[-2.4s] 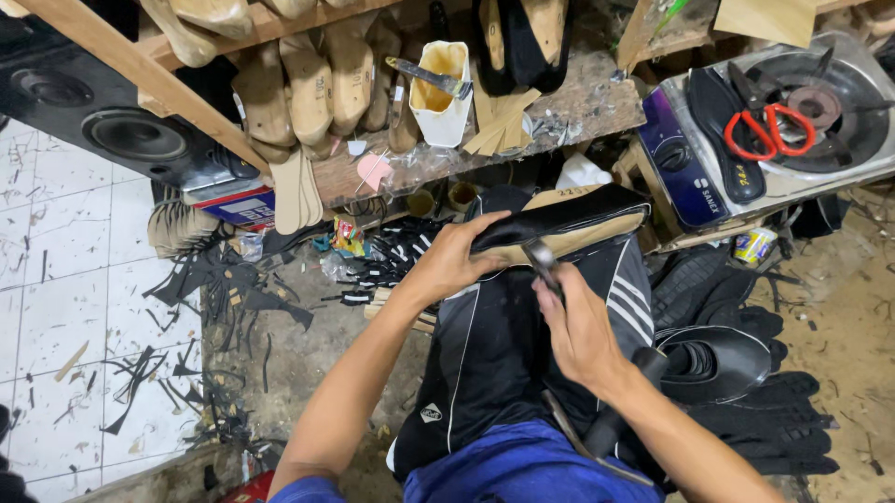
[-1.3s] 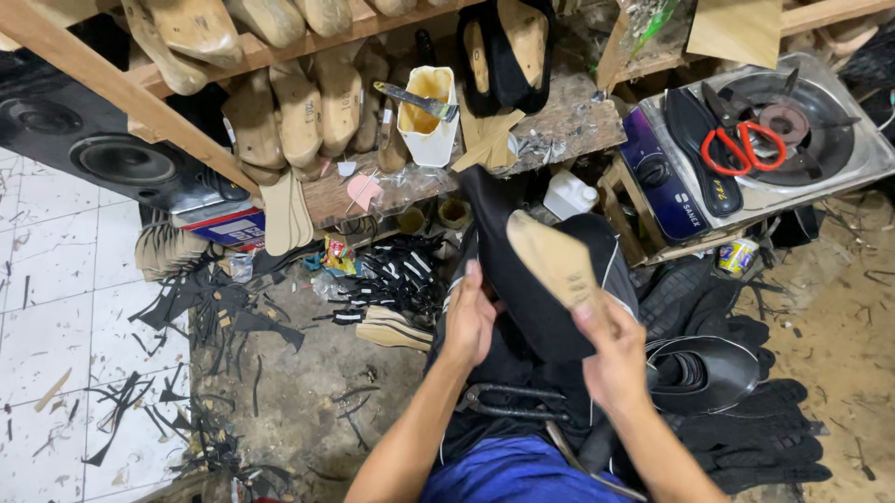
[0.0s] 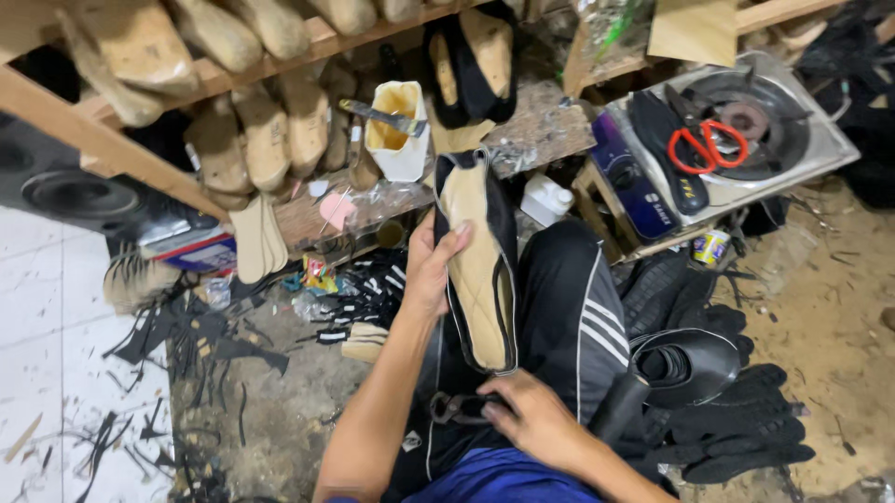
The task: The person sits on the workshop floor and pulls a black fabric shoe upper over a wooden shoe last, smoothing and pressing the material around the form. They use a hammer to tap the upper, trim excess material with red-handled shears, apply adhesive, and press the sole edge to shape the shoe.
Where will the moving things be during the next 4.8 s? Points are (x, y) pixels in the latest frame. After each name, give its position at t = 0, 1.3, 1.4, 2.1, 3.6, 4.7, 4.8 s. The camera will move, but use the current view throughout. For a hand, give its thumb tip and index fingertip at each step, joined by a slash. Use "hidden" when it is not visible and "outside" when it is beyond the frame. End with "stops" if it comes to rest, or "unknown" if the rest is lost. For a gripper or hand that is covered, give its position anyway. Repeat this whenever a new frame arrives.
wooden last with black shoe upper: (475, 258) (579, 249) (573, 252) (575, 245) (574, 242) (564, 255) (560, 255)
metal lasting pincers: (473, 409) (676, 211) (680, 221) (602, 265) (607, 251) (621, 254) (612, 259)
left hand: (468, 230)/(470, 201) (583, 262)/(595, 215) (571, 251)/(588, 212) (565, 243)/(578, 210) (573, 235)/(580, 207) (580, 238)/(586, 212) (582, 237)/(587, 214)
right hand: (489, 407)/(497, 383) (632, 235)/(655, 230) (639, 250)/(658, 246) (614, 293)/(615, 277) (629, 285)/(637, 271) (626, 281)/(640, 270) (613, 282)/(631, 271)

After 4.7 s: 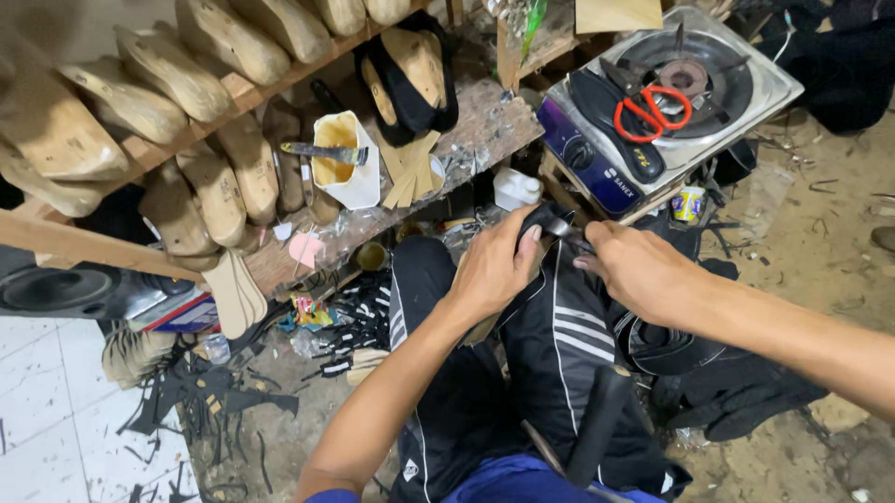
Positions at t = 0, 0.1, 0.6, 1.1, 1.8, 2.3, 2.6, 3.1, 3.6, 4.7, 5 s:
wooden last with black shoe upper: (524, 251) (521, 252) (520, 256) (518, 266) (503, 297) (510, 303) (508, 311) (512, 315) (509, 313) (503, 295) (470, 247)
metal lasting pincers: (576, 242) (569, 248) (566, 251) (574, 250) (520, 448) (520, 448) (520, 448) (520, 448) (520, 448) (505, 445) (492, 419)
black-handled hammer with curved head: (596, 430) (596, 430) (596, 430) (596, 430) (591, 449) (687, 283) (550, 261) (562, 286) (592, 286) (587, 427) (587, 427)
left hand: (535, 232)/(537, 206) (537, 231)/(539, 207) (536, 230)/(540, 209) (539, 234)/(544, 219) (499, 230)/(518, 216) (520, 264)/(523, 239) (515, 259)/(514, 231) (521, 264)/(518, 232) (478, 233)/(524, 224) (506, 263)/(498, 234) (471, 235)/(451, 188)
right hand: (592, 265)/(603, 250) (580, 267)/(595, 253) (568, 273)/(589, 258) (572, 266)/(573, 254) (599, 441)/(580, 422) (642, 323)/(642, 289) (547, 279)/(549, 263) (549, 290)/(554, 267) (553, 294)/(559, 286) (538, 445)/(528, 416) (513, 420)/(509, 400)

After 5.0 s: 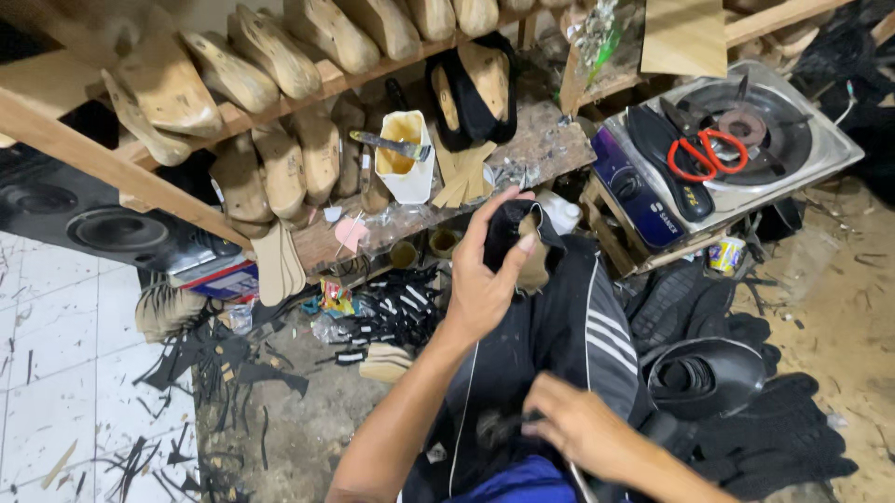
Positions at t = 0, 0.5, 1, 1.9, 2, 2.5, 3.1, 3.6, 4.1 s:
wooden last with black shoe upper: (523, 249) (537, 272) (539, 263) (534, 256) (524, 252) (525, 253) (524, 251) (526, 262) (519, 270)
metal lasting pincers: (515, 422) (593, 341) (570, 265) (560, 255) (552, 257) (550, 278) (550, 232) (556, 279) (538, 288)
left hand: (526, 238)/(514, 191) (508, 249)/(531, 214) (521, 241)/(546, 213) (516, 227)/(539, 200) (509, 225)/(531, 200) (510, 231)/(509, 164) (505, 251)/(506, 172) (514, 253)/(513, 180) (505, 264)/(506, 190)
right hand: (530, 432)/(528, 412) (582, 349)/(569, 338) (589, 310)/(596, 285) (585, 300)/(593, 271) (560, 294)/(577, 266) (583, 315)/(571, 294) (541, 248)/(552, 220) (563, 320)/(563, 293) (568, 317)/(569, 301)

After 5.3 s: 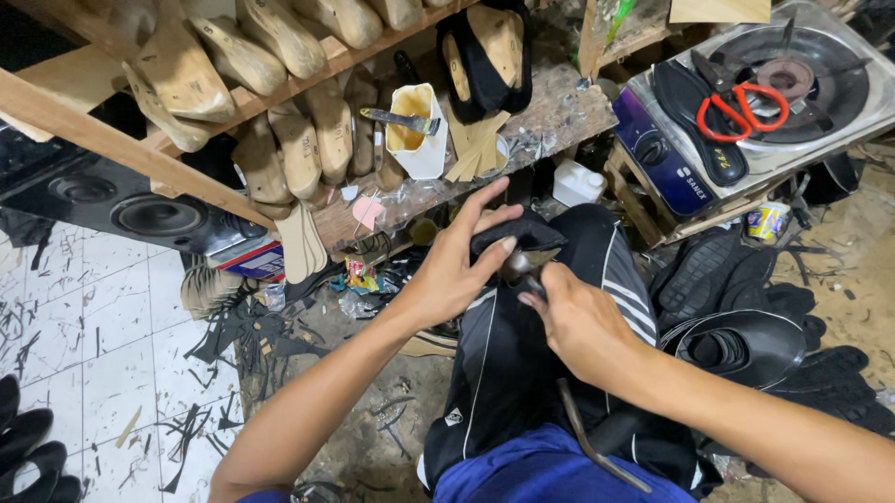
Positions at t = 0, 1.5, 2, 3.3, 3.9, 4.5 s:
wooden last with black shoe upper: (517, 243) (497, 246) (534, 312) (558, 320) stops
metal lasting pincers: (530, 281) (489, 391) (525, 436) stops
black-handled hammer with curved head: (618, 428) (618, 428) (636, 444) (597, 257) (623, 325) (608, 272)
left hand: (508, 246)/(505, 176) (482, 268)/(481, 235) (539, 272)/(540, 241) (542, 202)/(582, 232) (546, 203)/(586, 243) (545, 206)/(588, 239)
right hand: (528, 298)/(546, 278) (501, 413)/(504, 391) (674, 445)/(631, 417) (605, 285)/(618, 275) (619, 347)/(623, 336) (607, 307)/(620, 279)

